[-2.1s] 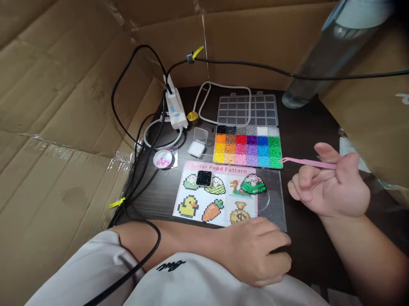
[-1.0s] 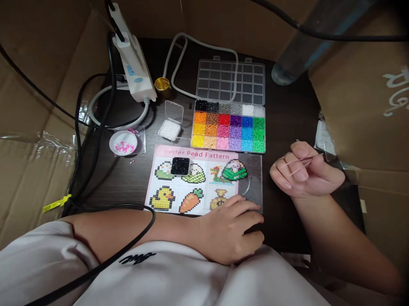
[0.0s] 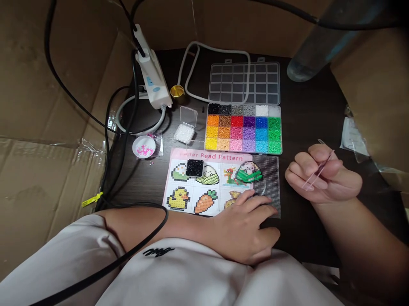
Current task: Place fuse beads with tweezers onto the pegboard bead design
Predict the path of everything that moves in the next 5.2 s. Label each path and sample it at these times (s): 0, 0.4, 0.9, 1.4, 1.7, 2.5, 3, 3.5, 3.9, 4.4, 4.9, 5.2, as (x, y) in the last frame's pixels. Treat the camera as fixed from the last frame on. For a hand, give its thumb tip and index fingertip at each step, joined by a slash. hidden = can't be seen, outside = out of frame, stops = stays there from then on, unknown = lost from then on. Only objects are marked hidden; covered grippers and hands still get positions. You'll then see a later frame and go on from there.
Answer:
pink tweezers: (319, 170) (302, 166) (291, 166) (296, 164) (305, 161) (309, 161) (306, 160) (306, 160) (309, 160) (310, 152) (312, 140) (312, 136)
left hand: (273, 244)/(269, 233) (274, 243)/(274, 231) (265, 228)/(286, 211) (176, 132)/(188, 124) (197, 138)/(198, 130) (192, 145)/(202, 144) (189, 149)/(202, 143) (188, 137)/(201, 135) (190, 136)/(201, 134) stops
right hand: (328, 165)/(318, 163) (309, 161)/(300, 158) (303, 160)/(290, 156) (307, 158)/(296, 152) (315, 154)/(305, 149) (319, 149)/(310, 147) (313, 148)/(307, 148) (313, 147)/(307, 148) (317, 147)/(308, 149) (327, 145)/(320, 146) (326, 135)/(319, 135) (325, 134)/(322, 134)

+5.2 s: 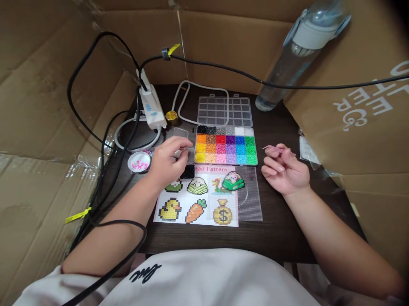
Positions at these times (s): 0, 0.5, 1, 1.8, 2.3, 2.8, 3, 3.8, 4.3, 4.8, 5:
left hand: (185, 152)/(193, 149) (186, 152)/(193, 149) (188, 151)/(193, 149) (187, 151)/(192, 151) (188, 152)/(191, 150) (188, 152)/(192, 150) (189, 151)/(192, 150) (188, 151)/(192, 151) (184, 149)/(187, 148) (172, 144)/(175, 143) (172, 143)/(175, 143)
right hand: (283, 148)/(281, 148) (282, 145)/(276, 151) (284, 147)/(281, 146) (278, 149)/(273, 149) (271, 155)/(268, 152) (266, 153)/(263, 154) (265, 153)/(263, 154) (263, 153)/(262, 154) (264, 154)/(262, 153) (275, 155)/(272, 151) (278, 151)/(275, 150)

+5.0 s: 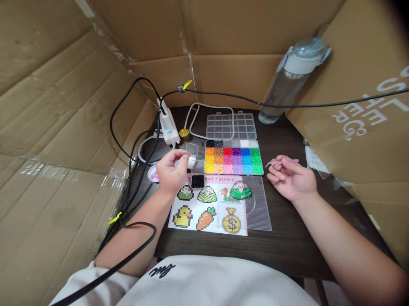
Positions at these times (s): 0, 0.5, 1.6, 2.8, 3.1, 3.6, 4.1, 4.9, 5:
pink tweezers: (281, 162) (280, 165) (285, 161) (260, 163) (262, 166) (256, 173) (242, 173) stops
right hand: (281, 161)/(279, 160) (275, 167)/(278, 163) (279, 159)/(282, 162) (251, 161)/(248, 158) (254, 165)/(251, 159) (244, 171)/(245, 168) (233, 175)/(228, 170) (233, 171)/(229, 170) (232, 172)/(229, 171)

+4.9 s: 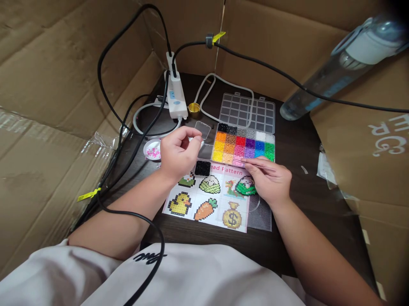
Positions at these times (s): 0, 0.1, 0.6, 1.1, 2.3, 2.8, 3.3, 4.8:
pink tweezers: (258, 165) (257, 165) (253, 164) (252, 164) (251, 164) (251, 164) (250, 163) (269, 193)
right hand: (246, 164)/(243, 162) (245, 164)/(242, 163) (242, 163)/(240, 161) (242, 163)/(239, 161) (242, 162)/(239, 161) (241, 161)/(239, 160) (241, 162)/(238, 161) (255, 193)/(253, 188)

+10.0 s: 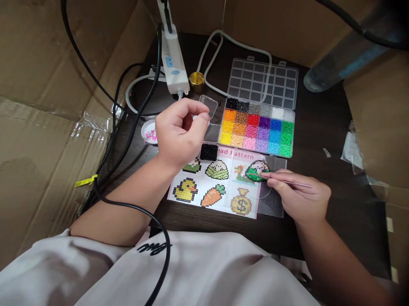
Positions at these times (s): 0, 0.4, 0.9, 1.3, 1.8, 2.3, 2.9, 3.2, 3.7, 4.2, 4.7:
pink tweezers: (286, 180) (285, 180) (285, 179) (285, 179) (285, 180) (286, 180) (286, 180) (285, 180) (306, 173) (372, 131) (300, 137)
right hand: (267, 180)/(267, 175) (266, 178)/(266, 174) (267, 179)/(268, 174) (266, 178)/(268, 174) (267, 178)/(266, 174) (267, 178)/(267, 174) (267, 178)/(267, 174) (267, 178)/(267, 174) (288, 172)/(293, 166) (363, 121)/(353, 124) (287, 132)/(293, 125)

